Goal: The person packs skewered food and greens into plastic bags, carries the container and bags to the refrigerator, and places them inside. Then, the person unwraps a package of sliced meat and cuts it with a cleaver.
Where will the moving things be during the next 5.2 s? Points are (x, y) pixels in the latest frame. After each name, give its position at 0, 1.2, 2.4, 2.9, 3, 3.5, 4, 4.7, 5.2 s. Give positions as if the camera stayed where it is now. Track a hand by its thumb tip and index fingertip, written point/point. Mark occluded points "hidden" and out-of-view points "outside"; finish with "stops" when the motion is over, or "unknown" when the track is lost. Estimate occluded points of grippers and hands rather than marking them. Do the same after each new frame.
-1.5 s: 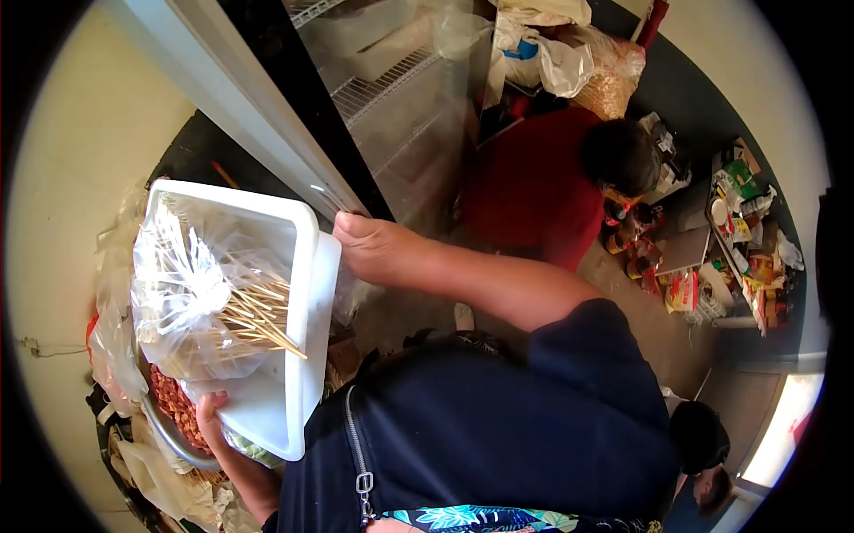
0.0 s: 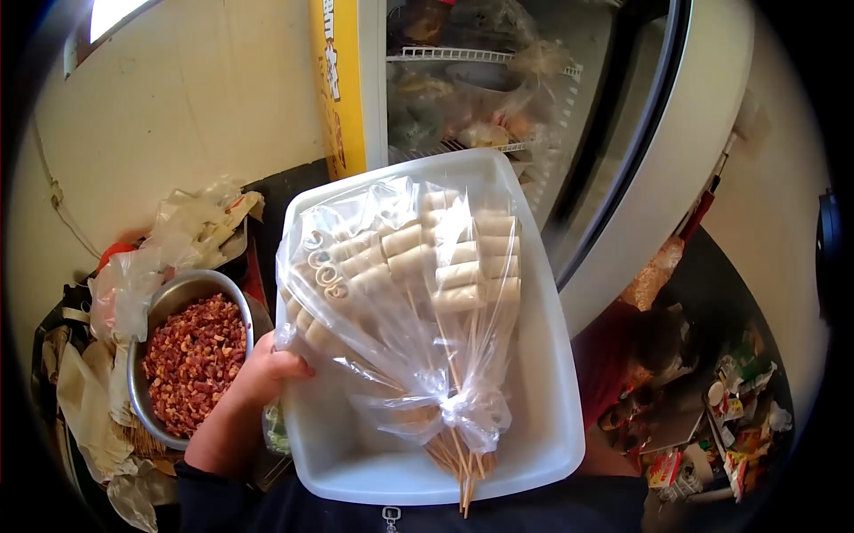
white plastic tub: (434, 340) (431, 322) (463, 240) (464, 225) (465, 225) (484, 208) (482, 203) (480, 172) (467, 138)
clear bag of skewered tofu rolls: (407, 313) (429, 267) (467, 189) (472, 177) (473, 175) (478, 164) (482, 157) (486, 123) (460, 98)
small clear bag of greens: (276, 426) (254, 336) (308, 209) (310, 196) (315, 199) (320, 181) (315, 181) (389, 225) (439, 205)
left hand: (305, 369)/(322, 340) (315, 284)/(332, 273) (371, 165)/(379, 167) (374, 158)/(383, 162) (378, 157)/(384, 159) (385, 151)/(386, 160) (378, 147)/(382, 151) (415, 146)/(410, 146) (427, 117)/(422, 119)

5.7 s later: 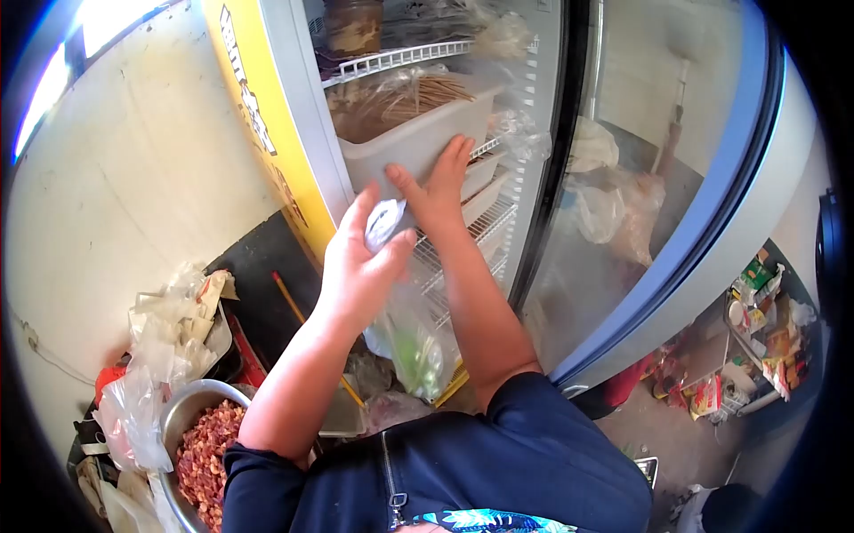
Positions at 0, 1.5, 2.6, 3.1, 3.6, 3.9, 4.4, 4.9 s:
white plastic tub: (414, 133) (413, 153) (413, 153) hidden hidden hidden hidden hidden
small clear bag of greens: (411, 340) (422, 360) hidden hidden hidden hidden hidden hidden
glass refrigerator door: (660, 200) (660, 200) (509, 355) (420, 367) outside hidden hidden hidden
left hand: (412, 235)/(375, 190) (397, 339)/(382, 295) (343, 519)/(333, 495) outside unknown
right hand: (389, 167)/(460, 137) (432, 322)/(424, 311) (459, 429)/(457, 422) (422, 363)/(429, 361) (425, 441)/(430, 441) (389, 526)/(393, 522) outside outside

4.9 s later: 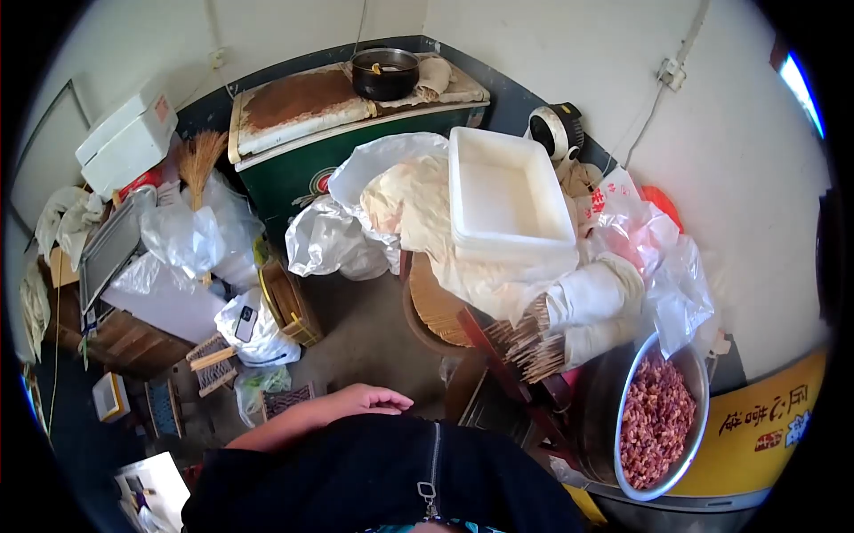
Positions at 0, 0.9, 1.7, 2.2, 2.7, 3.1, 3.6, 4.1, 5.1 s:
empty clear plastic bag: (678, 293) (674, 285) (677, 273) (682, 262) stops
package of sliced meat: hidden hidden hidden hidden (684, 296) (685, 297) (694, 270) (717, 232) (609, 159)
left hand: (397, 414)/(410, 405) (421, 301)/(427, 294) (441, 275)/(446, 272) (461, 280)/(459, 279) (473, 278)/(473, 278) (469, 276)/(473, 272) (462, 277)/(465, 276) (540, 235)/(541, 242) (578, 128)/(578, 118)
right hand: (480, 436)/(480, 436) (693, 282)/(706, 308) (695, 263)/(692, 265) (684, 313)/(683, 321) (683, 293)/(681, 299) (682, 294)/(682, 299) (726, 275)/(723, 274) (758, 232)/(758, 230) (665, 183)/(667, 175)

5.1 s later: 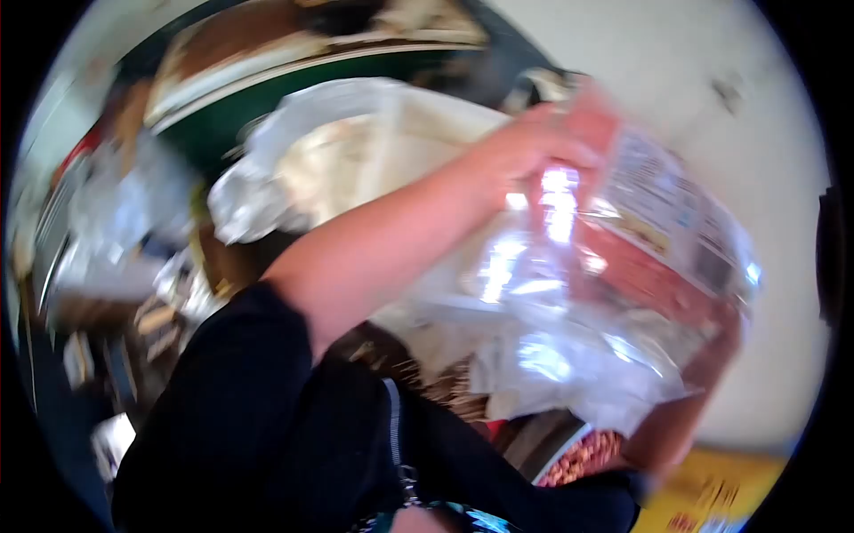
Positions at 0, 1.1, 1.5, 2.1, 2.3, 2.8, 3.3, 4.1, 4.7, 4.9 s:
package of sliced meat: (627, 227) (116, 354) (103, 405) (107, 487) (105, 498) (114, 493) (116, 460) (138, 456) stops
white plastic bag of tofu sheets: hidden hidden (130, 493) (130, 493) (130, 493) (130, 493) (130, 493) (130, 493) (119, 495) (111, 495)
left hand: (590, 162)/(597, 132) (94, 382)/(87, 360) (95, 432)/(89, 419) (112, 503)/(105, 493) unknown
right hand: (697, 302)/(704, 274) (97, 297)/(100, 273) (72, 362)/(73, 350) unknown

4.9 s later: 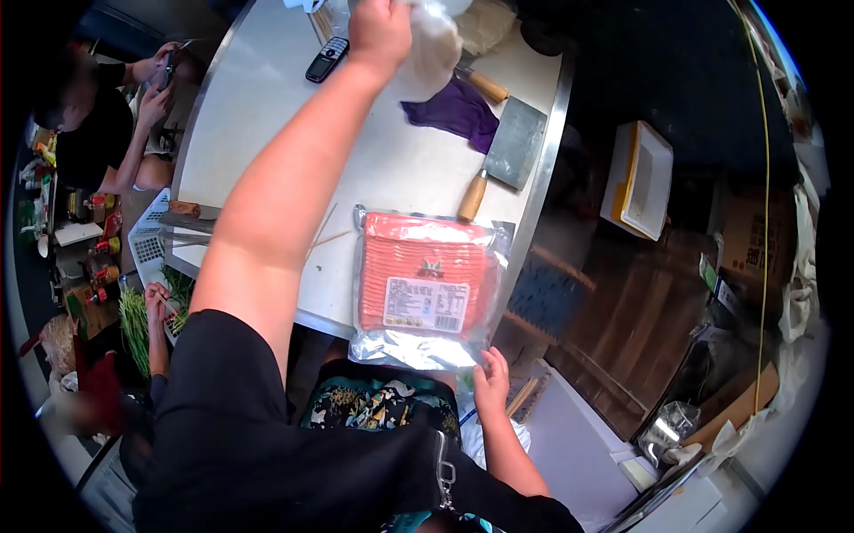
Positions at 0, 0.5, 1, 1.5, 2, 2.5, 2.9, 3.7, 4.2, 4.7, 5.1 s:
cleaver with wooden handle: (512, 148) (512, 148) (512, 148) (512, 148) (522, 151) (553, 297) (400, 359) (394, 349) (460, 371) (506, 391) (454, 414)
loose bamboo skewer: (330, 239) (330, 239) (330, 239) (295, 217) hidden hidden hidden hidden hidden hidden hidden
left hand: (411, 5)/outside (369, 181)/(344, 151) (381, 276)/(367, 262) (314, 234)/(306, 222) (361, 290)/(351, 275) (382, 267)/(365, 250) (352, 309)/(342, 295) (352, 305)/(336, 291) (352, 303)/(336, 289) (393, 327)/(404, 312) (408, 327)/(415, 322)
right hand: (477, 368)/(484, 353) (492, 343)/(500, 331) (476, 293)/(480, 289) (492, 218)/(503, 207) (492, 197)/(518, 172) (520, 344)/(529, 330) (432, 386)/(429, 366) (434, 371)/(439, 370) (503, 401)/(506, 401) (510, 424)/(511, 427) (463, 459)/(464, 434)

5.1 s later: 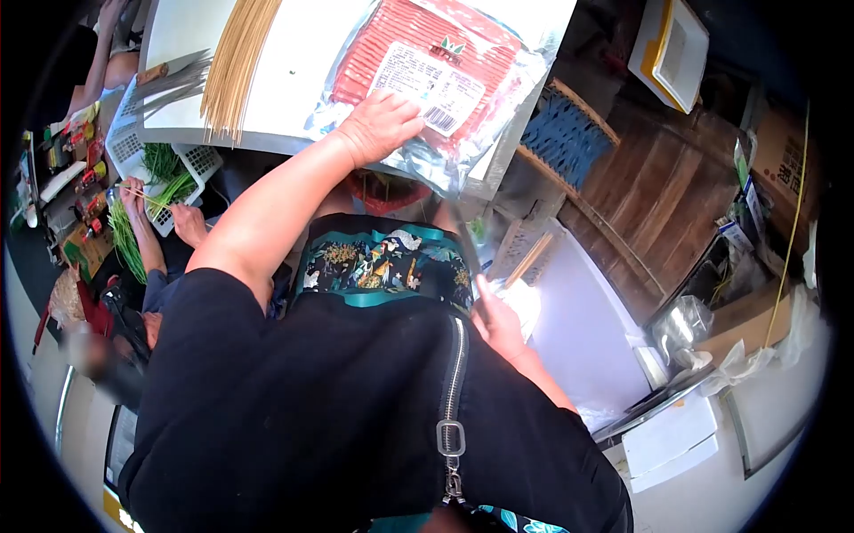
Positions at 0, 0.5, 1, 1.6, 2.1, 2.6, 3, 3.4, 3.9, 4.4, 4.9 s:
package of sliced meat: (430, 80) (436, 71) (435, 72) (461, 76) (469, 77) (477, 79) (483, 77) (503, 71) (511, 72) (493, 66) (467, 69)
cleaver with wooden handle: (467, 247) (439, 208) (543, 203) (485, 181) (523, 185) (614, 153) (567, 133) (547, 132) (623, 53) (591, 54) (603, 46)
left hand: (408, 133)/(418, 126) (446, 151)/(449, 148) (433, 147)/(425, 145) (462, 137)/(464, 132) (467, 122)/(473, 117) (457, 121)/(460, 116) (445, 77)/(443, 69) (506, 97)/(508, 92) (498, 73)/(496, 70) (497, 98)/(495, 96) (551, 101)/(582, 61)
right hand: (477, 312)/(479, 276) (470, 275)/(445, 246) (523, 265)/(541, 238) (503, 236)/(482, 214) (532, 244)/(521, 221) (578, 208)/(597, 187) (518, 180)/(513, 187) (497, 175)/(492, 179) (577, 73)/(572, 81) (541, 68)/(534, 78) (550, 72)/(574, 69)

